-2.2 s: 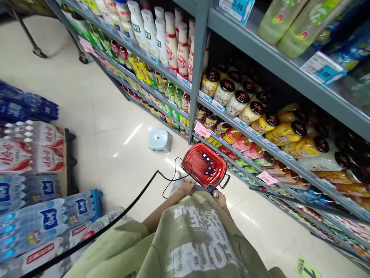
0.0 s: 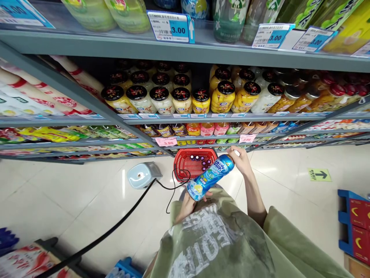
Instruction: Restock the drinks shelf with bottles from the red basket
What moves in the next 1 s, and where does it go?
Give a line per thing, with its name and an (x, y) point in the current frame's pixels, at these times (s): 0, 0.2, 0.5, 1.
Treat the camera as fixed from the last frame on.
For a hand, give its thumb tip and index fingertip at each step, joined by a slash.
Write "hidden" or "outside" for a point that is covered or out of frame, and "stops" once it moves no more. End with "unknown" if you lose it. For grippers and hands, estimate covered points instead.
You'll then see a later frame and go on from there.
blue sports drink bottle: (210, 178) (215, 179) (216, 176) (223, 178)
left hand: (196, 192)/(206, 192) (201, 194)/(204, 197) (198, 191)/(201, 178) (208, 206)/(220, 206)
right hand: (227, 149)/(233, 158) (228, 147)/(234, 155) (228, 147)/(231, 152) (232, 147)/(230, 150)

